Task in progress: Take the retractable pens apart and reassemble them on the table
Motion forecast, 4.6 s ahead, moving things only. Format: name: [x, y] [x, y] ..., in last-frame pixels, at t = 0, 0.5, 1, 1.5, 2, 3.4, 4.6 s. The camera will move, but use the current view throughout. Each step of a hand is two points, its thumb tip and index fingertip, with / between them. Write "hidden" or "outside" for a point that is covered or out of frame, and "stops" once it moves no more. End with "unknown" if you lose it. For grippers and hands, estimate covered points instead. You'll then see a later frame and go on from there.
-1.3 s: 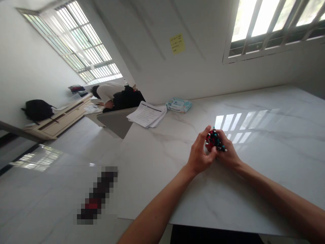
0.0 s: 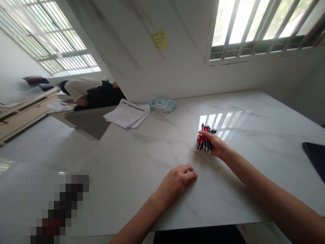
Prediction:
bunch of retractable pens: [205, 139] [204, 139] [200, 138] [197, 142] [196, 147] stops
teal retractable pen: hidden hidden hidden hidden hidden [183, 153] [183, 140]
left hand: [193, 178]/[197, 182] [185, 144]/[191, 148] [197, 152]/[195, 156] [187, 148]/[186, 152] [189, 150]/[190, 150] [184, 141]/[190, 139] [185, 142]/[187, 140]
right hand: [199, 132]/[202, 134] [198, 132]/[198, 135] [194, 135]/[194, 136] [197, 137]/[197, 136] [207, 124]/[200, 129] [185, 150]/[181, 149] [192, 139]/[192, 136]

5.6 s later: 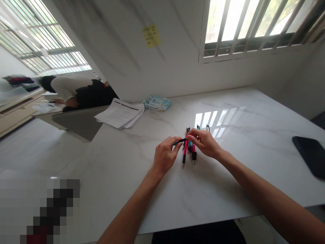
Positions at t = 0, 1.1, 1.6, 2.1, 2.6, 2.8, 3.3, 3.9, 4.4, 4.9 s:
bunch of retractable pens: [190, 148] [190, 148] [190, 148] [190, 148] [192, 143] [192, 144] [201, 142] stops
teal retractable pen: [178, 142] [178, 143] [179, 143] [180, 142] [205, 124] [205, 128] [210, 123] [206, 121] stops
red retractable pen: hidden hidden hidden hidden hidden hidden [189, 136] [187, 141] [187, 142] [214, 132]
left hand: [182, 143]/[185, 140] [183, 144]/[185, 143] [183, 145]/[185, 142] [185, 148]/[188, 143] [186, 146]/[194, 142] [187, 144]/[193, 141] [188, 137]/[190, 137] [192, 140]/[192, 136] [188, 135]/[188, 135] [170, 140]/[166, 133]
right hand: [187, 138]/[187, 139] [187, 141]/[188, 143] [186, 140]/[191, 144] [185, 147]/[190, 154] [209, 128]/[211, 136] [207, 133]/[211, 140] [208, 127]/[214, 136] [189, 133]/[187, 127] [188, 133]/[185, 126] [210, 123]/[210, 120]

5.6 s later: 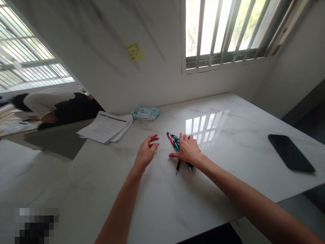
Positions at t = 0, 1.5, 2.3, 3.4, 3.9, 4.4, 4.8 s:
bunch of retractable pens: [179, 147] [177, 146] [182, 153] [179, 149] [174, 147] [181, 138] [179, 145]
left hand: [159, 145]/[159, 136] [173, 153]/[173, 151] [169, 157]/[172, 146] [168, 151]/[169, 139] [166, 147]/[166, 137] [182, 160]/[179, 138] [180, 159]/[180, 146]
right hand: [169, 155]/[180, 134] [175, 158]/[175, 154] [185, 141]/[190, 144] [179, 154]/[182, 144] [184, 152]/[181, 148] [175, 140]/[177, 140] [173, 144]/[177, 142]

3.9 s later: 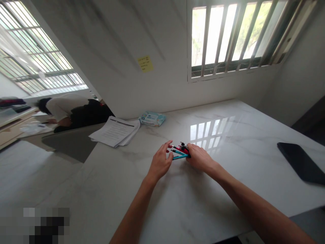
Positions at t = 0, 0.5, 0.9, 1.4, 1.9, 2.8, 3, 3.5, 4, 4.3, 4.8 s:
bunch of retractable pens: [181, 152] [190, 143] [187, 150] [189, 146] [190, 145] [192, 135] [212, 131] [212, 135] [220, 141] stops
teal retractable pen: hidden hidden hidden hidden hidden hidden hidden [215, 130] [189, 144] [170, 154] [179, 154]
left hand: [172, 152]/[173, 141] [188, 166]/[185, 143] [186, 165]/[186, 151] [184, 166]/[187, 152] [188, 163]/[188, 153] [187, 164]/[186, 148] [187, 165]/[187, 148] [187, 165]/[190, 155] [174, 145]/[177, 145] [171, 145]/[172, 147] [182, 155]/[184, 150]
right hand: [190, 157]/[187, 153] [182, 145]/[184, 145] [180, 149]/[184, 147] [182, 148]/[184, 146] [183, 145]/[186, 144] [192, 140]/[192, 133] [215, 135]/[214, 129] [214, 134]/[214, 136] [187, 147]/[180, 144] [181, 156]/[168, 155] [183, 145]/[190, 155]

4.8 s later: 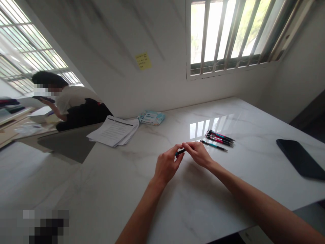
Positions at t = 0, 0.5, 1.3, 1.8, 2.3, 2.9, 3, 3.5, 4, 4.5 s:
teal retractable pen: [179, 152] [174, 151] [165, 147] [156, 143] [174, 150] [176, 151] [176, 151] [174, 149] [175, 148] [176, 148]
silver pen tip cone: hidden [180, 148] [184, 141] [166, 149] hidden hidden hidden hidden hidden hidden
black pen grip section: hidden hidden [169, 142] [159, 137] [178, 147] [180, 147] [180, 147] [178, 145] [179, 143] [179, 142]
left hand: [182, 154]/[184, 149] [180, 149]/[180, 153] [168, 144]/[169, 145] [158, 143]/[158, 140] [177, 151]/[176, 149] [180, 150]/[179, 157] [179, 149]/[180, 156] [178, 148]/[177, 150] [179, 147]/[179, 149] [178, 147]/[179, 147]
right hand: [183, 144]/[190, 153] [181, 147]/[182, 148] [184, 142]/[184, 139] [170, 148]/[167, 145] [179, 141]/[187, 150] [180, 141]/[188, 149] [179, 141]/[188, 149] [179, 144]/[179, 144] [179, 143]/[179, 136] [180, 143]/[179, 133]

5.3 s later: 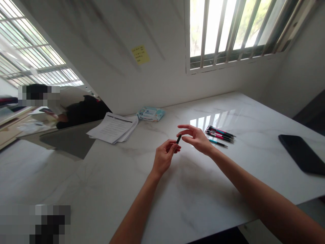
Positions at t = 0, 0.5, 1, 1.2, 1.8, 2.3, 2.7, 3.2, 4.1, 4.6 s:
teal retractable pen: [176, 145] [177, 148] [177, 147] [172, 144] [158, 142] [158, 142] [157, 143] [158, 143] [168, 147] [162, 147]
black pen grip section: [179, 139] [180, 140] [192, 124] [187, 138] [187, 146] [179, 147] [170, 146] stops
left hand: [178, 144]/[179, 144] [179, 144]/[180, 144] [179, 144]/[180, 145] [173, 140]/[174, 140] [157, 135]/[158, 136] [156, 135]/[158, 136] [156, 135]/[158, 136] [158, 136]/[159, 137] [175, 143]/[175, 148] [172, 141]/[170, 145]
right hand: [181, 139]/[178, 128] [181, 138]/[179, 129] [193, 122]/[193, 116] [186, 135]/[184, 134] [188, 151]/[182, 147] [183, 152]/[175, 137] [172, 151]/[166, 134] [170, 148]/[166, 139] [175, 138]/[174, 137] [175, 142]/[173, 140]

